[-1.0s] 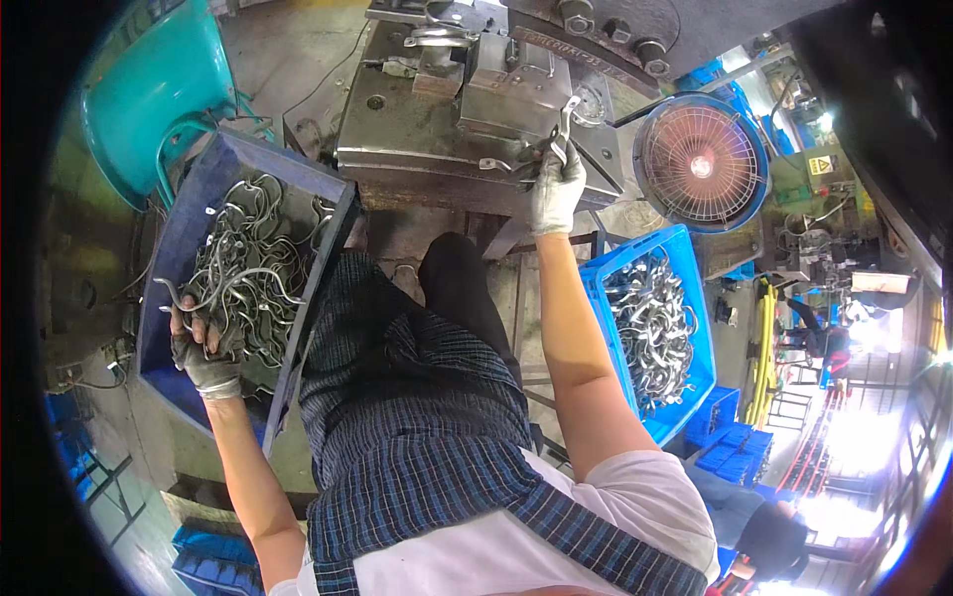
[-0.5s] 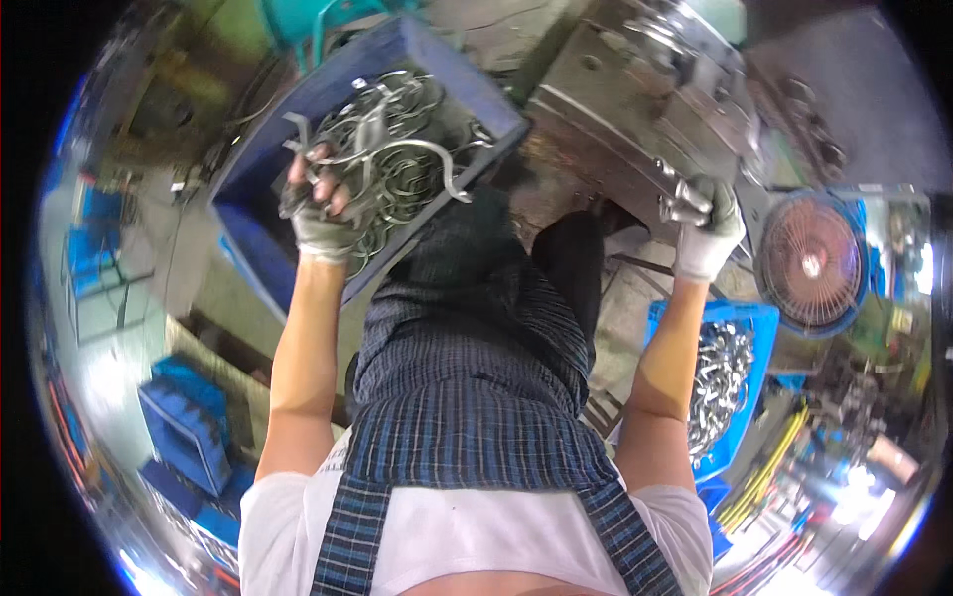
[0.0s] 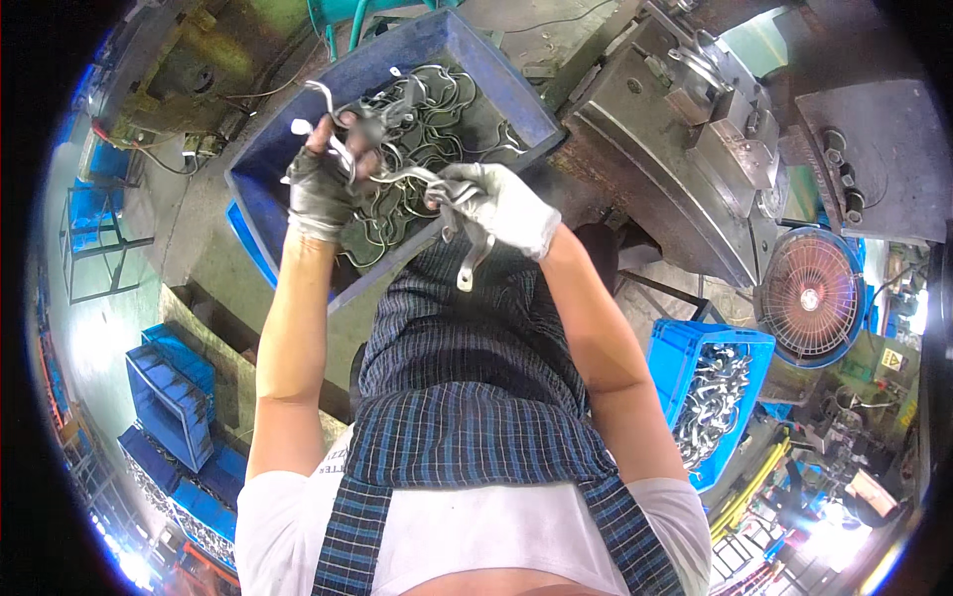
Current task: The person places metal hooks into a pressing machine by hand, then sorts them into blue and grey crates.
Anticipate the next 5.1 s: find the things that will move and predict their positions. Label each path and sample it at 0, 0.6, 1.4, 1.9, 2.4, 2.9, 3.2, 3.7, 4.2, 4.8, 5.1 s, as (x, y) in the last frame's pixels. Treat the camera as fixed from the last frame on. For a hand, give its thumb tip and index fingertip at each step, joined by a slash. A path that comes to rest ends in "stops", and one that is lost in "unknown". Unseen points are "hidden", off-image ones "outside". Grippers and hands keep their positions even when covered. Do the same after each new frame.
bunch of curved metal hooks: (462, 216) (725, 218) (720, 220) (494, 209) (713, 247) (715, 223) (727, 248) hidden hidden hidden hidden
bunch of curved metal hooks: (345, 137) (372, 163) (416, 144) (459, 158) (425, 170) (416, 179) (381, 169) (385, 159) (528, 275) (399, 158) (361, 145)
curved metal hook: hidden hidden hidden hidden hidden hidden hidden hidden (560, 258) (776, 245) (750, 215)
left hand: (326, 120)/(353, 124) (367, 169)/(375, 177) (405, 145)/(419, 154) (483, 197)/(482, 198) (439, 188)/(441, 200) (420, 203)/(424, 188) (397, 181)/(399, 166) (377, 177)/(380, 162) (520, 300)/(534, 286) (401, 182)/(402, 189) (384, 158)/(386, 160)
right hand: (455, 202)/(439, 195) (726, 224)/(735, 217) (716, 217)/(726, 211) (488, 200)/(501, 163) (728, 246)/(740, 239) (728, 220)/(736, 209) (737, 250)/(750, 245) (748, 415)/(757, 423) (567, 279)/(545, 272) (758, 249)/(739, 243) (732, 219)/(722, 215)

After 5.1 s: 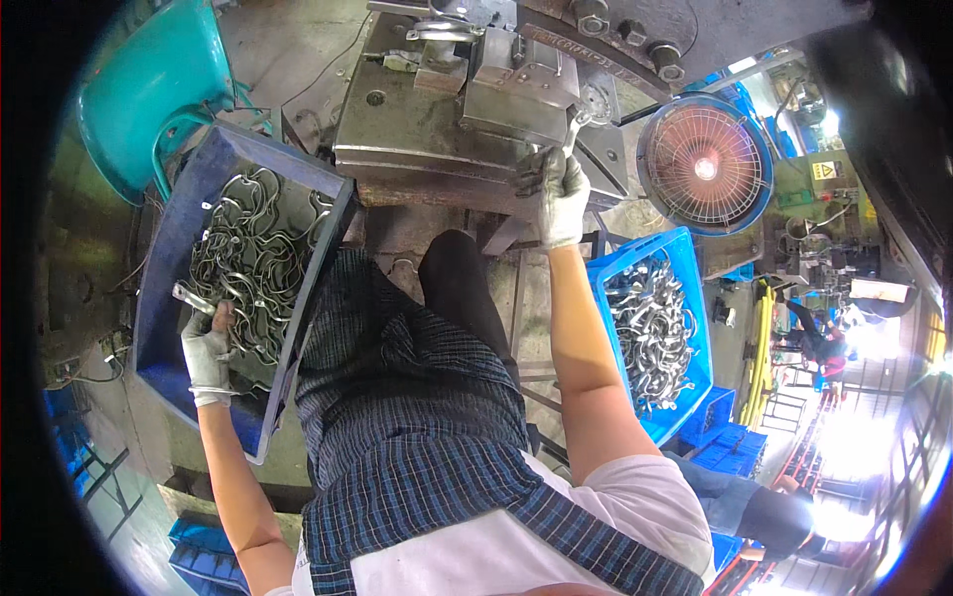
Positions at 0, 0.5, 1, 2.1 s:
bunch of curved metal hooks: (201, 302) (269, 252) (343, 254) (352, 301)
curved metal hook: (570, 137) (569, 132) (451, 240) (397, 341)
left hand: (222, 302)/(227, 301) (290, 280)/(289, 267) (348, 269)/(345, 236) (341, 295)/(345, 310)
right hand: (552, 153)/(542, 154) (548, 148)/(546, 154) (463, 239)/(455, 214) (410, 293)/(380, 271)

